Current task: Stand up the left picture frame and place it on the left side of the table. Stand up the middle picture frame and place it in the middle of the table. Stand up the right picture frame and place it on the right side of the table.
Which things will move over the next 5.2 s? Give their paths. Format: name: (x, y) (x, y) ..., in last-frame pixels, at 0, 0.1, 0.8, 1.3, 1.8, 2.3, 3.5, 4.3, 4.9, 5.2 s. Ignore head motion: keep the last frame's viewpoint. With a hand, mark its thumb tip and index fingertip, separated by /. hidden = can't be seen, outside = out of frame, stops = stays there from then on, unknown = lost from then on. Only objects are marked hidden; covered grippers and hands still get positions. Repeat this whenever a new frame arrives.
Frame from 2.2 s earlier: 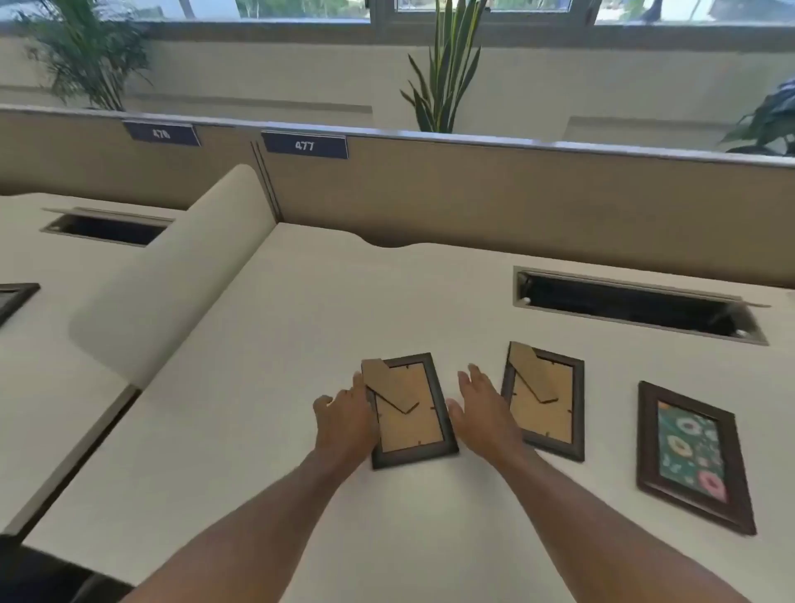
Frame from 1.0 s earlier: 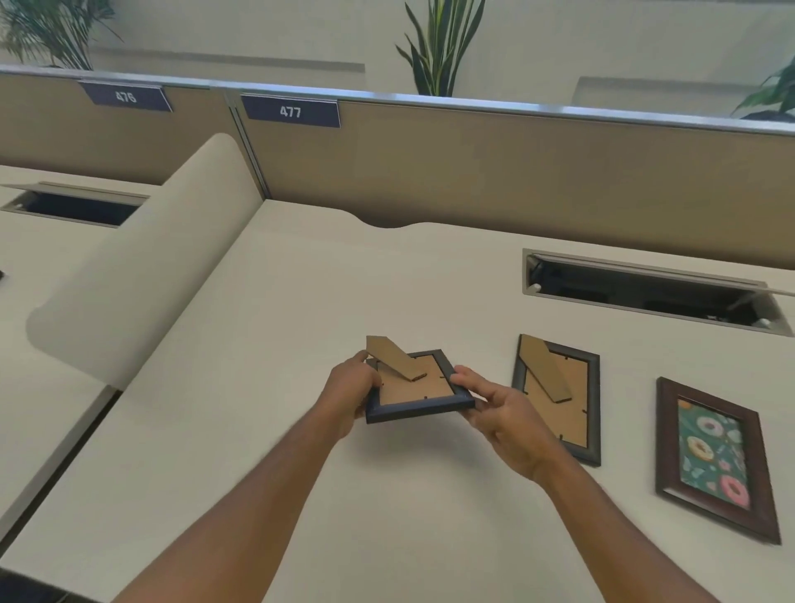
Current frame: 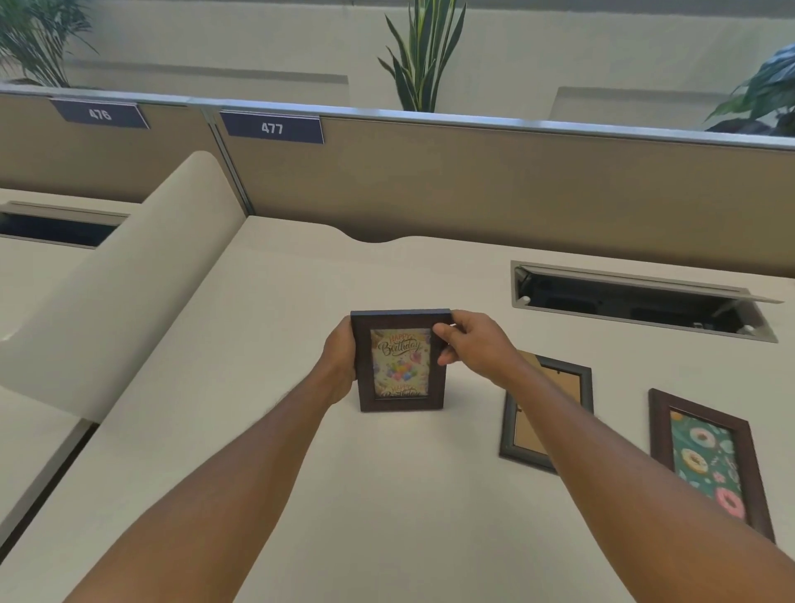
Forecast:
black picture frame with floral print: (547, 413) (547, 413) (547, 413) (553, 413) (561, 407) (574, 401) (547, 365) stops
brown picture frame with donut print: (708, 464) (708, 464) (708, 464) (708, 464) (708, 464) (708, 464) (708, 464) (708, 464) (705, 442) (701, 408)
left hand: (355, 319)/(382, 325) (353, 321)/(382, 325) (334, 394)/(332, 386) (522, 445)/(515, 417) (527, 419)/(524, 404) (523, 367)/(512, 372) (504, 320)/(528, 329) (656, 483)/(631, 443) (687, 462)/(691, 447) (699, 424)/(684, 397)
right hand: (439, 324)/(436, 329) (440, 324)/(435, 327) (566, 396)/(555, 389) (604, 458)/(608, 438) (618, 458)/(605, 423) (629, 427)/(623, 410) (591, 338)/(591, 334) (749, 494)/(749, 491) (756, 475)/(748, 454) (766, 435)/(766, 416)

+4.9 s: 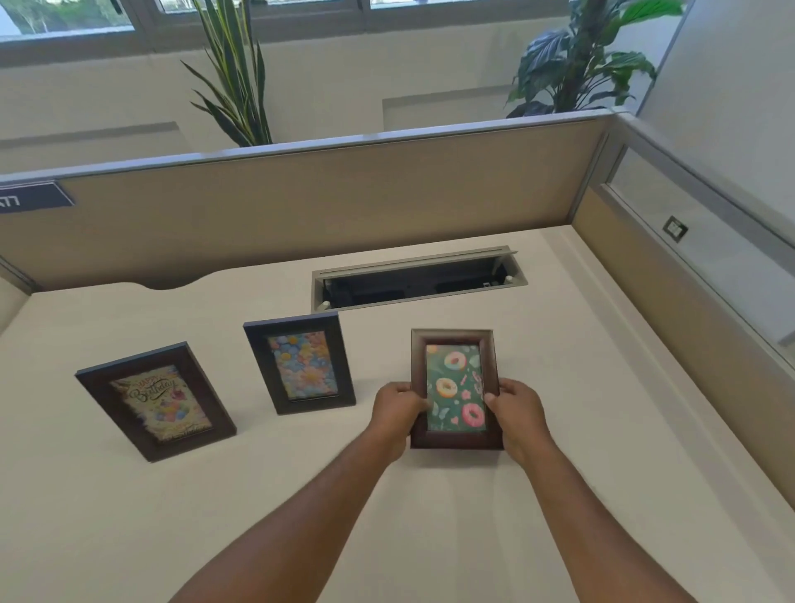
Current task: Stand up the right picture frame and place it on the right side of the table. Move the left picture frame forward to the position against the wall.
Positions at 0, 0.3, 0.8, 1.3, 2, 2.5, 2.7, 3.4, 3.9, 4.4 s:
dark brown picture frame with birthday print: (160, 402) (160, 402) (160, 402) (160, 402) (160, 402) (162, 403) (163, 402) (112, 332) (96, 331) (87, 334)
brown picture frame with donut print: (455, 388) (444, 360) (446, 355) (444, 355) (459, 355) stops
left hand: (427, 411)/(431, 397) (426, 377)/(420, 356) (422, 367)/(421, 344) (418, 374)/(410, 349) (230, 427)/(225, 408) (122, 419)/(92, 401) (128, 403)/(131, 389) (73, 331)/(81, 319) (59, 330)/(67, 322) (48, 334)/(51, 328)
right hand: (488, 402)/(480, 387) (481, 368)/(483, 352) (479, 368)/(477, 349) (474, 367)/(480, 346) (297, 393)/(289, 382) (189, 379)/(197, 358) (193, 375)/(184, 367) (135, 307)/(130, 301) (116, 302)/(116, 298) (112, 306)/(117, 299)

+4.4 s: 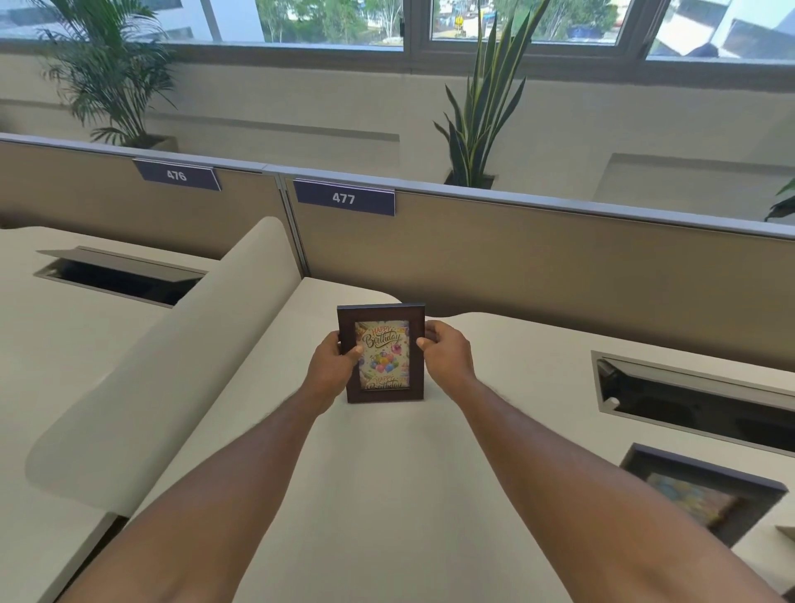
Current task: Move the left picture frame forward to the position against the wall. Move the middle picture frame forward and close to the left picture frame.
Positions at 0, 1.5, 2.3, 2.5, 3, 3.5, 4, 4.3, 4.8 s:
black picture frame with floral print: (692, 499) (675, 516) (515, 381) (489, 360) (479, 352) (469, 349) stops
left hand: (359, 345)/(356, 336) (639, 511)/(635, 480) (492, 381)/(492, 363) (468, 360)/(468, 343) (463, 352)/(452, 338) (475, 402)/(438, 376) (471, 404)/(434, 378) (476, 417)/(437, 388) (610, 524)/(563, 466)
right hand: (423, 337)/(422, 329) (747, 523)/(731, 501) (566, 371)/(554, 365) (534, 349)/(525, 344) (522, 336)/(514, 332) (511, 332)/(503, 328) (505, 331)/(499, 326) (517, 356)/(518, 344) (646, 481)/(634, 468)

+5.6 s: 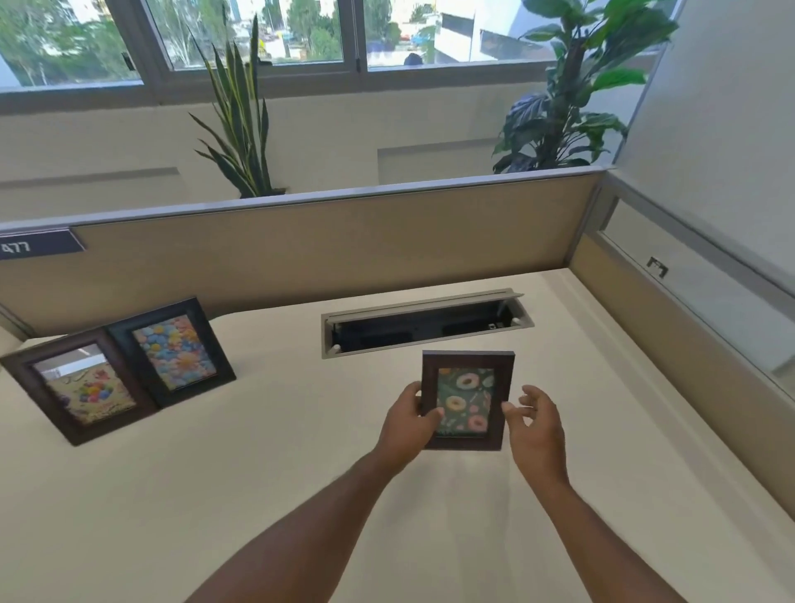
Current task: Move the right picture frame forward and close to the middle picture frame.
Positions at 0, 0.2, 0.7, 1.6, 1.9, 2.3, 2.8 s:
brown picture frame with donut print: (466, 400) (462, 403) (417, 391) (292, 336) (291, 332) (291, 331) (279, 336)
left hand: (443, 408)/(434, 389) (451, 405)/(444, 392) (401, 385)/(396, 369) (250, 337)/(250, 319) (248, 333)/(247, 314) (261, 340)/(235, 326) (281, 361)/(248, 352)
right hand: (507, 404)/(518, 391) (506, 402)/(501, 391) (454, 375)/(449, 373) (303, 310)/(295, 310) (301, 307)/(296, 306) (300, 307)/(294, 305) (289, 308)/(281, 307)

